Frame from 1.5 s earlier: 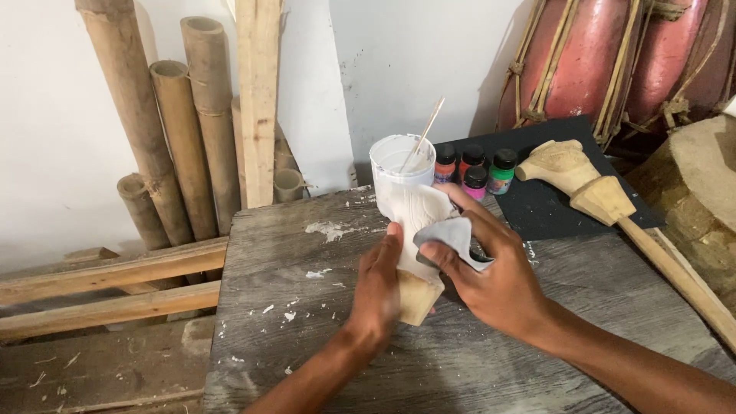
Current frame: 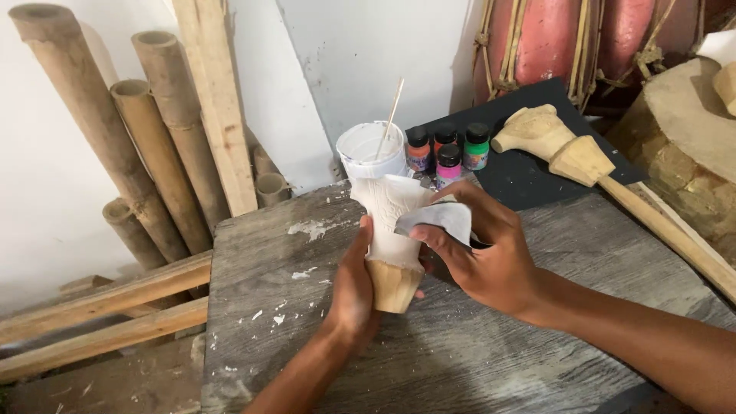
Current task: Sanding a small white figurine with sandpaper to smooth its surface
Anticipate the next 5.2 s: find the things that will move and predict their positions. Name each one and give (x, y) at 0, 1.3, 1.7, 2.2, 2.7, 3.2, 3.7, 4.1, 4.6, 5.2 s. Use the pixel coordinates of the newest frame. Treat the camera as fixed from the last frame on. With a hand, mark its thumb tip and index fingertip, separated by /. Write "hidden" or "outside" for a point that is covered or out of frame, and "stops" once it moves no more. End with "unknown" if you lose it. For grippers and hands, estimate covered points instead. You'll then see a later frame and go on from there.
white carved figurine with wooden base: (392, 241) (382, 234) (390, 242) (398, 252) (398, 249) (398, 244) (415, 245) (403, 240) stops
folded gray sandpaper: (440, 222) (433, 238) (429, 246) (437, 242) (435, 261) (462, 203) (466, 199) (448, 221) (453, 217) (448, 227)
left hand: (366, 217)/(416, 228) (350, 215)/(396, 224) (360, 218)/(401, 241) (378, 232)/(412, 243) (376, 226)/(409, 250) (370, 220)/(420, 255) (394, 232)/(417, 210) (385, 226)/(408, 209) (394, 233)/(419, 219) (391, 231)/(418, 219)
right hand: (418, 234)/(431, 218) (401, 261)/(414, 255) (392, 264)/(407, 249) (403, 237)/(398, 194) (415, 261)/(426, 260) (419, 217)/(396, 180) (425, 199)/(444, 205) (411, 229)/(399, 175) (417, 220)/(442, 231) (415, 230)/(426, 228)

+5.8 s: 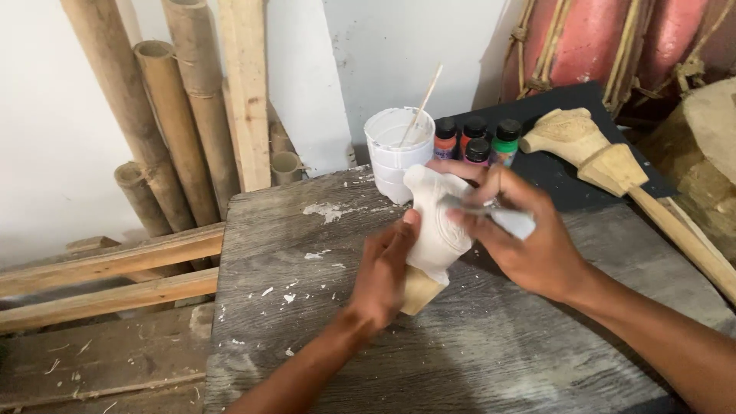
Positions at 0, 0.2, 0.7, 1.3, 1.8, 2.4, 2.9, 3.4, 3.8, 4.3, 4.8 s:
white carved figurine with wooden base: (436, 236) (433, 235) (438, 241) (439, 233) (436, 231) (430, 229) (429, 234) (432, 229) (431, 226) (427, 217) (446, 232)
folded gray sandpaper: (495, 217) (503, 203) (505, 204) (518, 181) (503, 225) (503, 224) (493, 238) (488, 242) (470, 231) (470, 220) (496, 249)
left hand: (414, 216)/(436, 252) (410, 215)/(434, 257) (415, 221)/(437, 255) (419, 228)/(437, 205) (422, 223)/(448, 208) (455, 252)/(439, 200) (466, 272)/(425, 223) (467, 271)/(442, 211) (455, 266)/(434, 209) (446, 253)/(415, 197) (460, 270)/(422, 208)
right hand: (452, 217)/(469, 219) (467, 211)/(434, 162) (464, 205)/(491, 214) (479, 180)/(462, 165) (461, 214)/(461, 204) (463, 215)/(476, 211) (447, 237)/(469, 239) (445, 235)/(484, 243) (437, 225)/(480, 239) (439, 219)/(481, 225) (459, 233)/(502, 250)

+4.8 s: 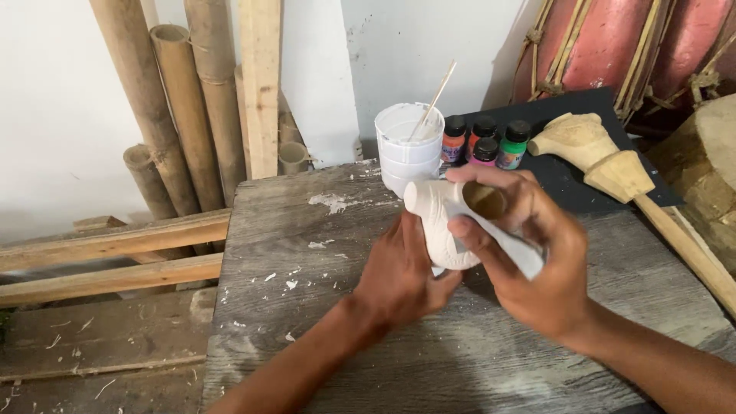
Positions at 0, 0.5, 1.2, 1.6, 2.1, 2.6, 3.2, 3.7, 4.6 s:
white carved figurine with wooden base: (450, 224) (439, 216) (430, 212) (430, 208) (430, 211) (431, 211) (430, 213) (428, 202) (420, 202)
folded gray sandpaper: (499, 240) (527, 215) (501, 212) (491, 233) (489, 215) (495, 203) (504, 199) stops
left hand: (461, 264)/(427, 200) (462, 268)/(422, 194) (458, 261)/(419, 188) (455, 256)/(419, 196) (457, 256)/(421, 192) (460, 255)/(425, 192) (462, 261)/(428, 192) (462, 255)/(414, 180) (421, 203)/(401, 163)
right hand: (463, 224)/(505, 242) (481, 221)/(525, 218) (460, 212)/(492, 219) (451, 244)/(478, 237) (454, 221)/(490, 228) (462, 201)/(473, 204) (467, 208)/(458, 182) (475, 193)/(510, 204) (470, 189)/(497, 195)

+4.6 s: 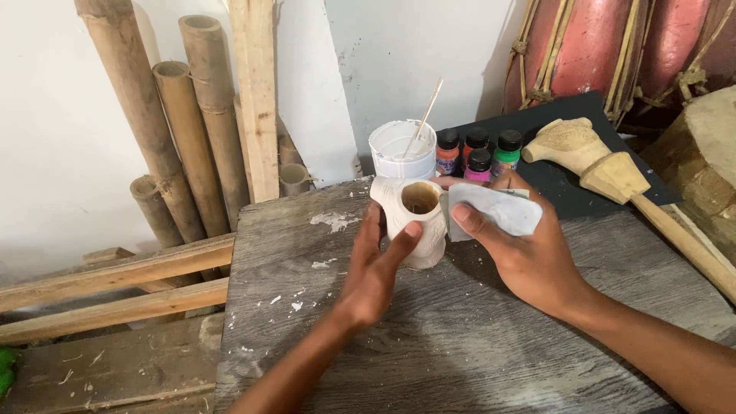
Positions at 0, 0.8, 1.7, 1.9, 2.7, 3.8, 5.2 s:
white carved figurine with wooden base: (415, 221) (413, 229) (416, 222) (416, 225) (433, 238) (412, 222) (415, 249)
folded gray sandpaper: (495, 210) (492, 214) (495, 204) (501, 198) (506, 194) (493, 196) (438, 219)
left hand: (415, 222)/(395, 183) (379, 214)/(360, 197) (438, 238)/(411, 219) (455, 243)/(435, 231) (473, 262)/(463, 245) (389, 222)/(393, 186) (386, 208)/(410, 197)
right hand: (460, 207)/(488, 210) (459, 216)/(480, 217) (466, 202)/(470, 196) (469, 193)/(456, 191) (474, 200)/(468, 189) (465, 203)/(458, 188) (460, 228)/(449, 239)

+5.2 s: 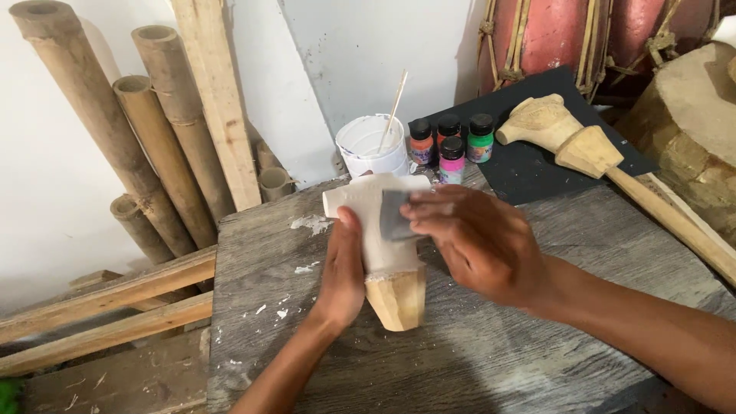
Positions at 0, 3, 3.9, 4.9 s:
white carved figurine with wooden base: (386, 246) (377, 259) (377, 233) (381, 220)
folded gray sandpaper: (400, 215) (411, 213) (419, 171) (426, 193)
left hand: (349, 208)/(379, 192) (318, 214)/(384, 196) (396, 238)/(357, 201) (399, 232)/(362, 175)
right hand: (423, 222)/(413, 234) (414, 255)/(412, 245) (453, 176)/(431, 176) (431, 198)/(419, 192)

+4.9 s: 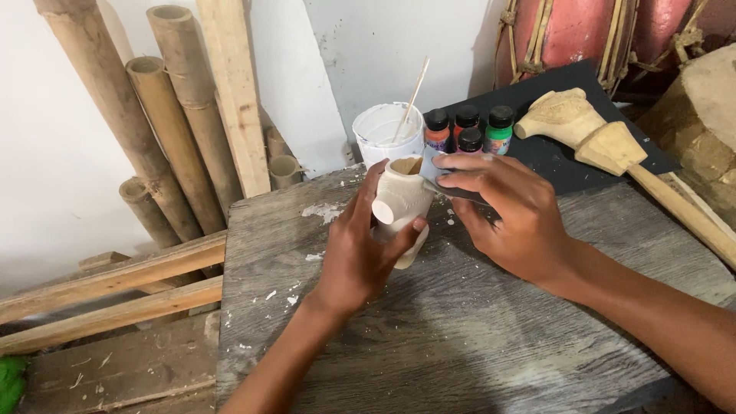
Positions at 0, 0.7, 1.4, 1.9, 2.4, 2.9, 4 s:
white carved figurine with wooden base: (401, 210) (405, 203) (401, 226) (401, 223) (395, 221) (407, 228) (419, 241)
folded gray sandpaper: (451, 184) (454, 165) (446, 168) (478, 166) (462, 175) (467, 196) (447, 240)
left hand: (419, 223)/(383, 163) (421, 232)/(381, 163) (389, 190)/(371, 175) (377, 186)/(411, 199) (368, 188)/(404, 195) (383, 195)/(417, 205) (399, 200)/(418, 191)
right hand: (455, 189)/(443, 182) (473, 182)/(469, 175) (454, 178)/(451, 167) (480, 174)/(499, 167) (464, 169)/(467, 170) (443, 201)/(443, 189) (425, 227)/(437, 223)

